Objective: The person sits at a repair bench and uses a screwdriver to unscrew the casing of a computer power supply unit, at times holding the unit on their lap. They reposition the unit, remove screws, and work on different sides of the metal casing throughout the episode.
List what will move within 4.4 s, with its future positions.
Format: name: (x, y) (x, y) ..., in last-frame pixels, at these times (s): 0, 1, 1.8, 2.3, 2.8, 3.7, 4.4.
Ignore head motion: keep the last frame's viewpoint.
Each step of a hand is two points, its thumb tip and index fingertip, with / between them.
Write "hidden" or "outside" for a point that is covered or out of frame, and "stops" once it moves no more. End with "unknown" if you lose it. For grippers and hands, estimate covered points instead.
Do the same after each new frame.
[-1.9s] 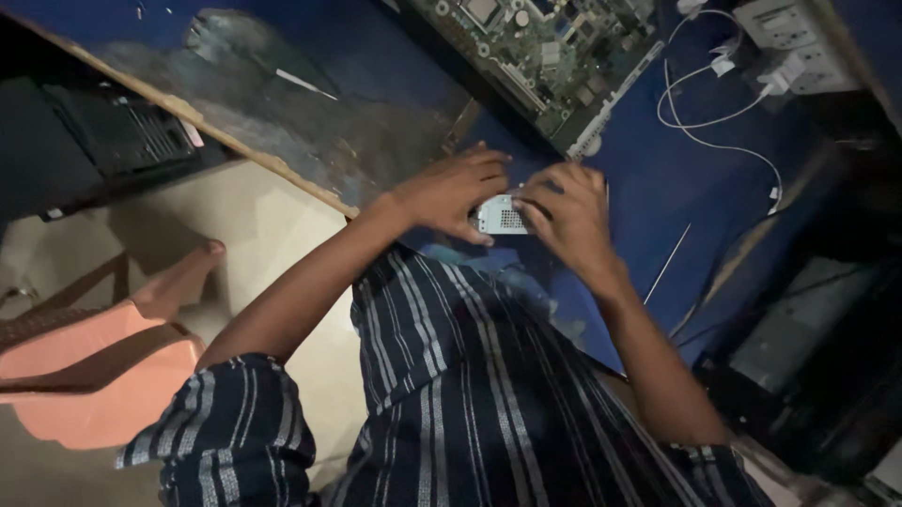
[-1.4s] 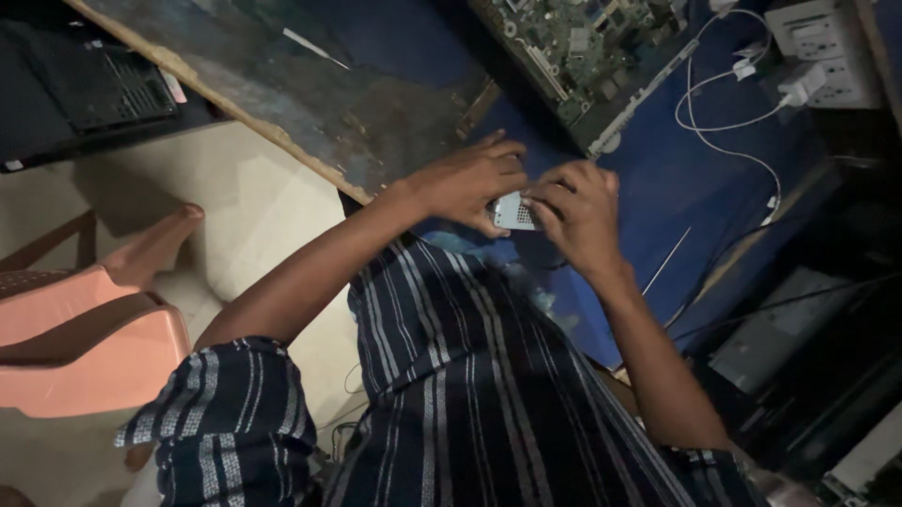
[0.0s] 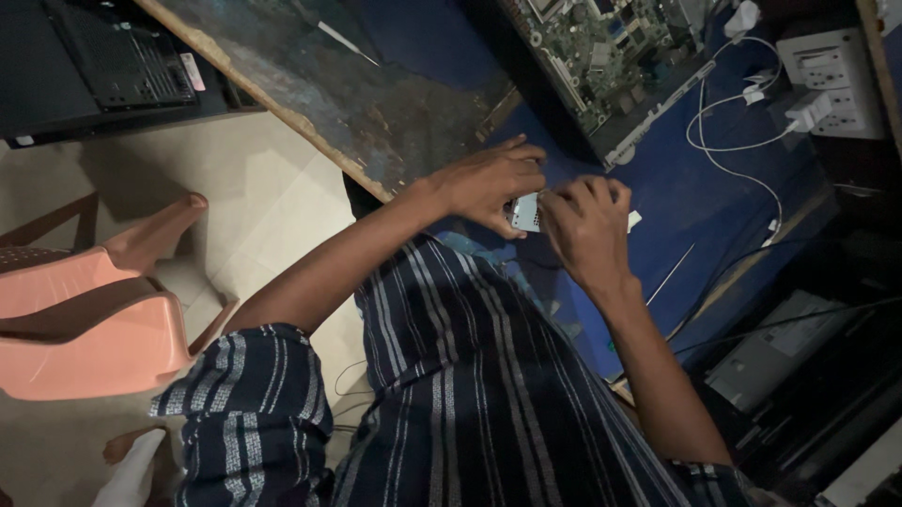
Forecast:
silver power supply unit with wires: (536, 213) (536, 212) (536, 211) (538, 211) (543, 211) (608, 238) (590, 246)
red and blue handled screwdriver: (619, 243) (619, 243) (619, 243) (619, 243) (619, 243) (639, 235) (608, 223)
left hand: (517, 238)/(528, 194) (517, 235)/(526, 193) (516, 232)/(529, 190) (518, 233)/(527, 190) (536, 234)/(554, 177) (573, 218)/(575, 208) (564, 225)/(566, 214)
right hand: (544, 219)/(541, 197) (541, 208)/(546, 194) (542, 202)/(547, 189) (543, 202)/(549, 188) (548, 204)/(555, 189) (668, 276)/(695, 271) (685, 293)/(749, 277)

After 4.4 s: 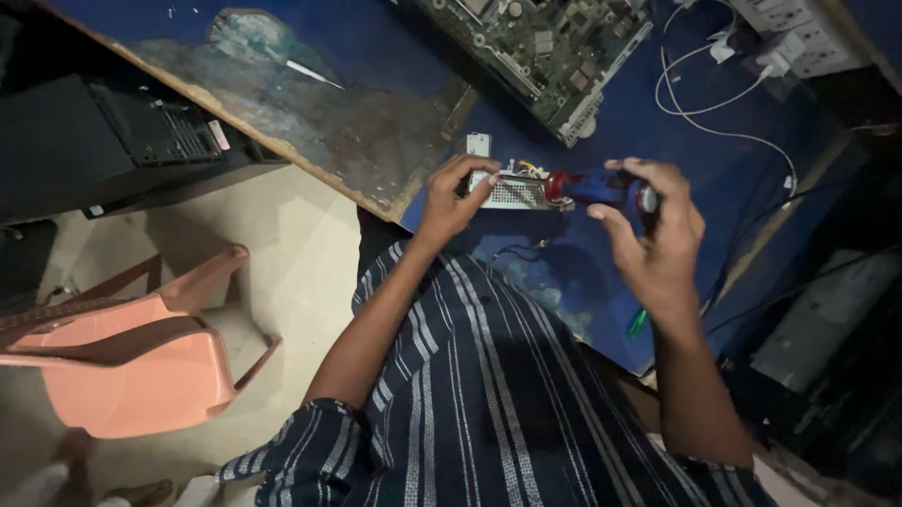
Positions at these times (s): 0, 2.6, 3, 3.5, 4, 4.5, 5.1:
silver power supply unit with wires: (517, 192) hidden (455, 135) (530, 188) (504, 186) stops
red and blue handled screwdriver: (571, 186) hidden hidden (580, 194) (484, 179) (406, 229) (415, 227)

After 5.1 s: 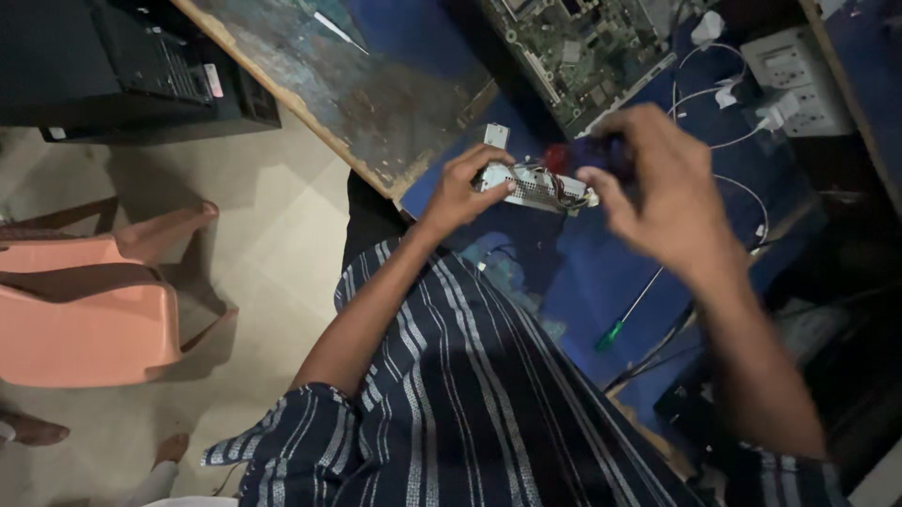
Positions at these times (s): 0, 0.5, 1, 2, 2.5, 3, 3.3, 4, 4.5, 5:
red and blue handled screwdriver: (567, 158) (558, 171) (547, 147) (545, 140) (542, 163) (527, 173) (537, 173) (534, 175) (538, 177) (541, 191)
left hand: (512, 185)/(509, 160) (511, 187)/(509, 164) (507, 173)/(502, 149) (508, 174)/(503, 149) (504, 181)/(499, 156) (505, 185)/(501, 158) (505, 208)/(502, 163) stops
right hand: (575, 174)/(599, 135) (568, 197)/(597, 134) (563, 155)/(601, 129) (559, 162)/(580, 122) (545, 167)/(577, 138) (538, 194)/(570, 159) (548, 171)/(582, 146) (542, 191)/(570, 162) (545, 202)/(566, 167) (548, 205)/(567, 167)

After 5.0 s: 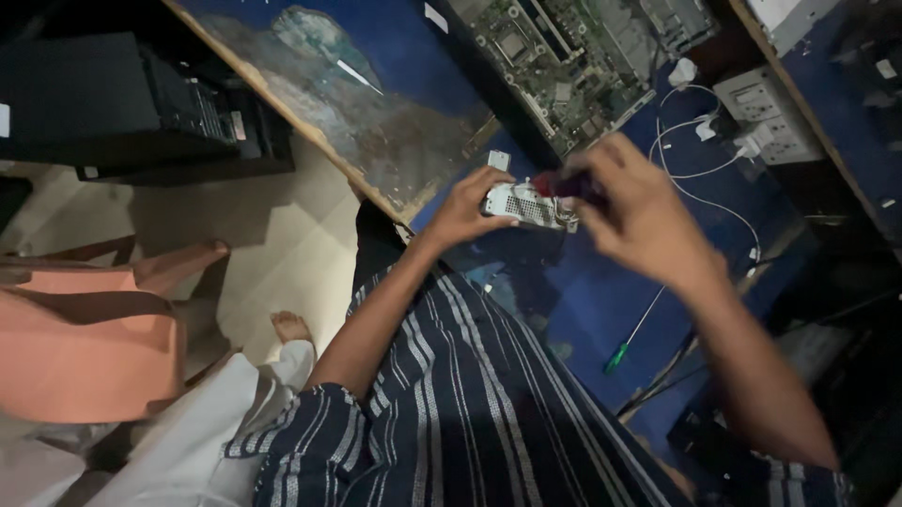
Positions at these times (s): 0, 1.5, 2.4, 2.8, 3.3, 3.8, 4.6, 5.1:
red and blue handled screwdriver: (554, 184) (553, 173) (645, 218) (634, 231) (576, 138) (507, 86) (488, 140) (553, 251)
small metal screw: hidden hidden hidden hidden hidden hidden (311, 34) (428, 195)
left hand: (516, 222)/(512, 180) (517, 218)/(511, 173) (510, 182)/(506, 176) (506, 162)/(494, 155) (239, 22)/(236, 12) outside (310, 41)/(308, 21) (416, 190)/(422, 185)
right hand: (561, 197)/(577, 161) (549, 190)/(576, 159) (697, 258)/(731, 248) (686, 272)/(701, 273) (633, 161)/(645, 172) (547, 110)/(558, 126) (537, 172)/(586, 162) (611, 294)/(649, 274)

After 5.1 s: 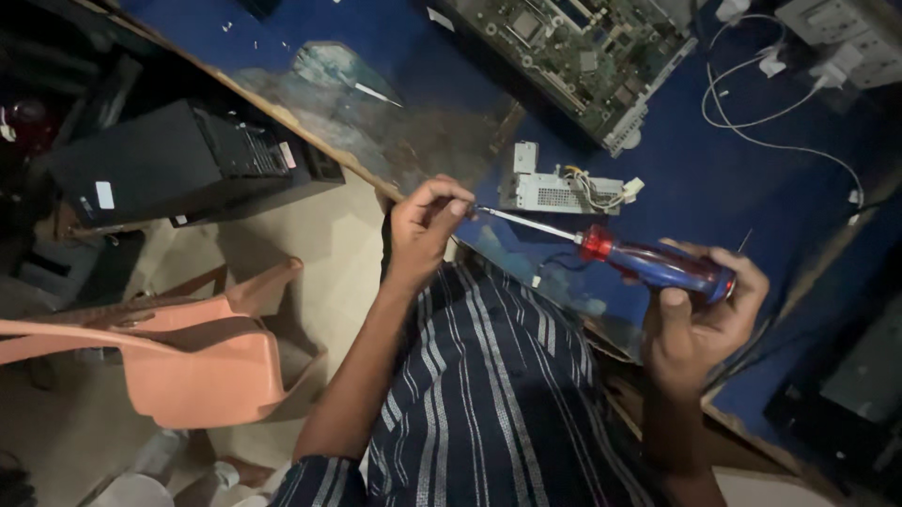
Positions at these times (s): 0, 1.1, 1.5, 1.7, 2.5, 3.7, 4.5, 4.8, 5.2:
red and blue handled screwdriver: (606, 246) (667, 246) (687, 235) (676, 219) (627, 194) (622, 186) (608, 187) (604, 176) (635, 185)
small metal screw: (475, 207) (543, 222) (571, 205) (565, 188) (544, 163) (542, 160) (539, 164) (540, 158) (557, 168)
left hand: (463, 204)/(468, 198) (537, 229)/(539, 215) (532, 226)/(533, 163) (513, 220)/(543, 163) (507, 212)/(530, 167) (506, 213)/(533, 164) (506, 214)/(529, 168) (509, 212)/(529, 168) (539, 199)/(548, 146)
right hand: (673, 284)/(713, 257) (726, 261)/(766, 233) (746, 251)/(793, 231) (721, 233)/(778, 217) (652, 213)/(715, 193) (646, 205)/(708, 181) (622, 206)/(678, 176) (613, 195)/(668, 163) (661, 205)/(735, 182)

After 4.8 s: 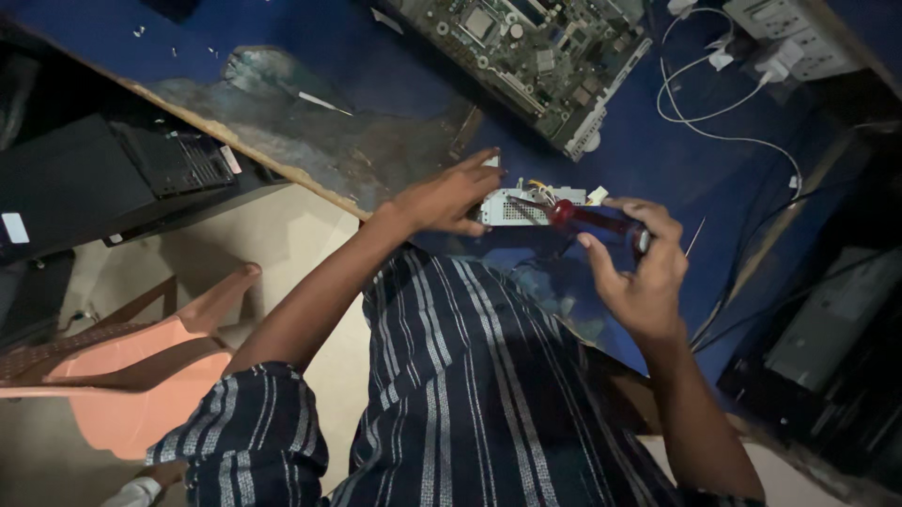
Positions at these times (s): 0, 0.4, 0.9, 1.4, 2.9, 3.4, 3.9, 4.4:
silver power supply unit with wires: (533, 207) (535, 204) (535, 204) (535, 204) (522, 217) (512, 207) (506, 205) (499, 206)
red and blue handled screwdriver: (571, 215) (601, 222) (645, 250) (662, 235) hidden (557, 270) (557, 270) hidden
small metal screw: (507, 199) (523, 203) (541, 208) hidden (528, 208) (504, 192) hidden hidden
left hand: (477, 233)/(494, 188) (507, 227)/(513, 175) (519, 209)/(527, 180) (522, 215)/(521, 208) (498, 258)/(510, 189) (469, 230)/(498, 190) stops
right hand: (580, 233)/(632, 208) (626, 244)/(695, 225) (684, 270)/(731, 259) (698, 263)/(726, 255) (534, 220)/(535, 209) (510, 202)/(513, 192) (506, 203)/(505, 194) (505, 205)/(503, 192)

